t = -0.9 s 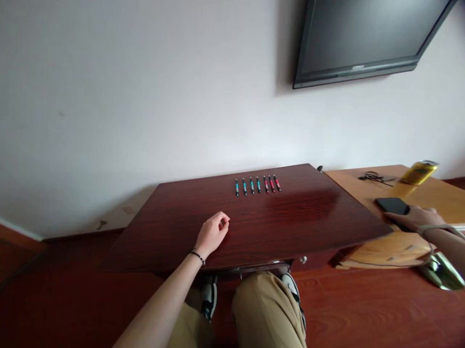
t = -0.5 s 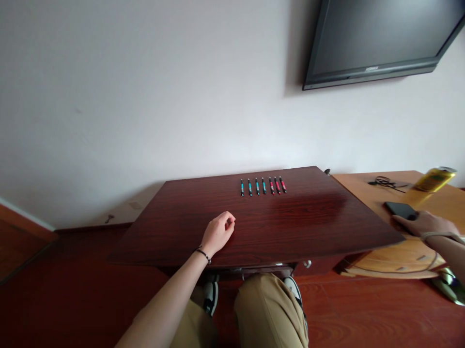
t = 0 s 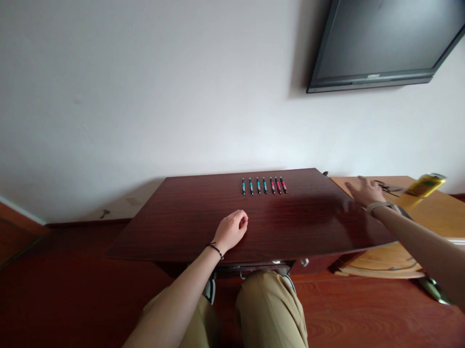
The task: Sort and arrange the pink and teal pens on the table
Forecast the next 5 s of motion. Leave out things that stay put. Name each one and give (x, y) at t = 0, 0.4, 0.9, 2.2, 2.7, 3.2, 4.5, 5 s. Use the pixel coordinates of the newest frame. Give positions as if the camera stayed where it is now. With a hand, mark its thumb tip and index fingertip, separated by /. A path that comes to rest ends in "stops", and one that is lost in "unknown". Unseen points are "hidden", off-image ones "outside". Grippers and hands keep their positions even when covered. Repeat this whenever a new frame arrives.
bunch of teal pens: (254, 186) (254, 186) (254, 186) (248, 190) (250, 194) (245, 181) (234, 188) (236, 187)
bunch of pink pens: (278, 185) (278, 185) (272, 188) (253, 188) (252, 193) (247, 180) (232, 189) (233, 187)
left hand: (244, 223)/(246, 224) (244, 227)/(247, 229) (243, 228)/(245, 230) (242, 226)/(244, 228) (235, 211)/(236, 213) (251, 181)/(250, 178) (237, 174)/(231, 181) (237, 175)/(238, 172)
right hand: (345, 183)/(356, 179) (273, 175)/(289, 174) (258, 177)/(276, 177) (242, 186)/(248, 180) (240, 183)/(246, 190) (238, 182)/(240, 178) (229, 197)/(234, 199) (233, 192)/(233, 200)

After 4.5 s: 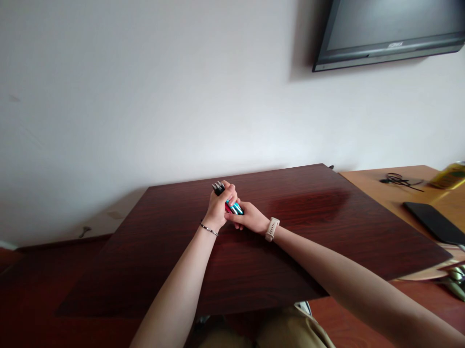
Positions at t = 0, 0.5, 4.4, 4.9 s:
bunch of teal pens: (232, 203) (234, 200) (218, 260) (234, 219)
bunch of pink pens: (228, 206) (230, 202) (214, 253) (231, 212)
left hand: (234, 186)/(226, 195) (235, 186)/(235, 181) unknown
right hand: (225, 217)/(232, 217) (230, 211)/(231, 220) (218, 263)/(213, 252) (227, 228)/(228, 219)

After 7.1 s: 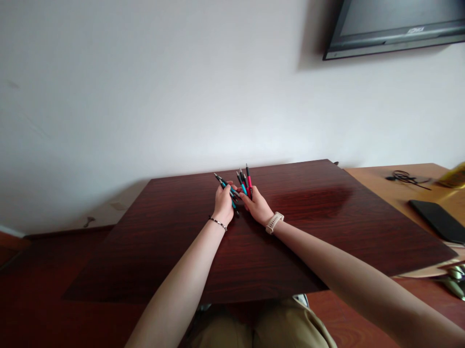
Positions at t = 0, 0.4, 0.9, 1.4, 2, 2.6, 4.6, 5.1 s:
bunch of teal pens: (230, 192) (229, 189) (232, 195) (232, 197) (233, 199) (232, 200) (187, 200) (190, 197)
left hand: (232, 184)/(230, 183) (240, 180)/(235, 185) (237, 181)/(236, 180) (232, 182)/(233, 180) (233, 181)/(235, 183) (229, 180)/(232, 182) (200, 181)/(194, 181) (198, 186)/(188, 186)

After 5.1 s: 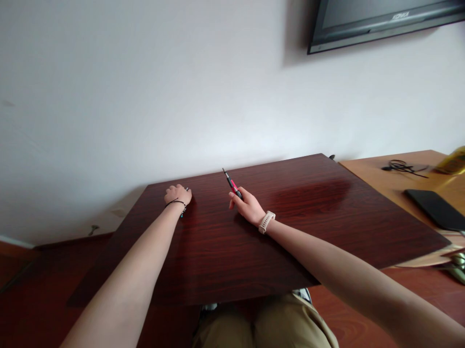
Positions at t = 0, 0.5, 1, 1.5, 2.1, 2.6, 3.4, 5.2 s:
bunch of pink pens: (233, 186) (234, 187) (234, 187) (230, 191) (232, 207) (227, 216) (154, 195) (161, 205)
left hand: (192, 190)/(183, 190) (187, 202)/(178, 203) (190, 191)/(183, 186) (225, 184)/(230, 179) (234, 195)/(237, 195) (233, 206)/(236, 203) (169, 195)/(165, 197) (183, 190)/(174, 191)
right hand: (230, 194)/(234, 201) (230, 194)/(234, 202) (230, 194)/(234, 200) (228, 196)/(229, 209) (238, 187)/(228, 185) (227, 197)/(221, 197) (226, 199)/(218, 205) (222, 201)/(219, 210)

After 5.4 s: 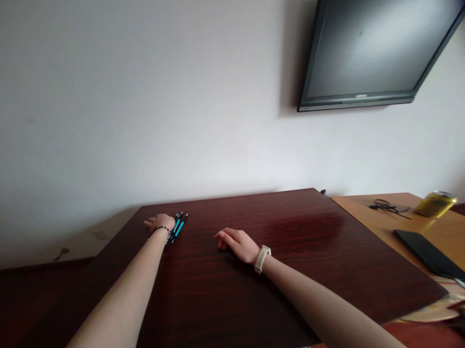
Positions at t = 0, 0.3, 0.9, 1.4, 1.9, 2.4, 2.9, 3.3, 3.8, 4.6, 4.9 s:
left hand: (178, 214)/(172, 214) (170, 215)/(169, 208) (173, 221)/(175, 217) (178, 224)/(172, 217) (177, 225)/(177, 217) (183, 228)/(186, 218) stops

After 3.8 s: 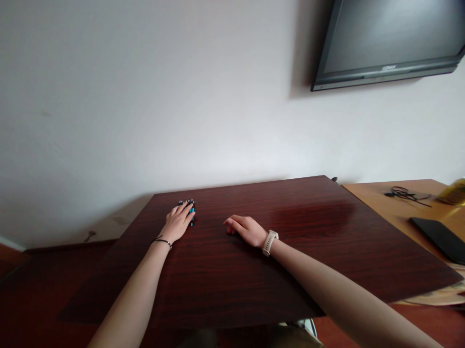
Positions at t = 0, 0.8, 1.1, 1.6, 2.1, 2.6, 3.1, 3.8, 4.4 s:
left hand: (193, 213)/(194, 205) (197, 213)/(195, 204) (196, 214)/(193, 203) (197, 214)/(194, 203) (196, 216)/(194, 212) (196, 215)/(192, 215) (197, 216)/(191, 214) (195, 217)/(188, 217) (197, 217)/(188, 220)

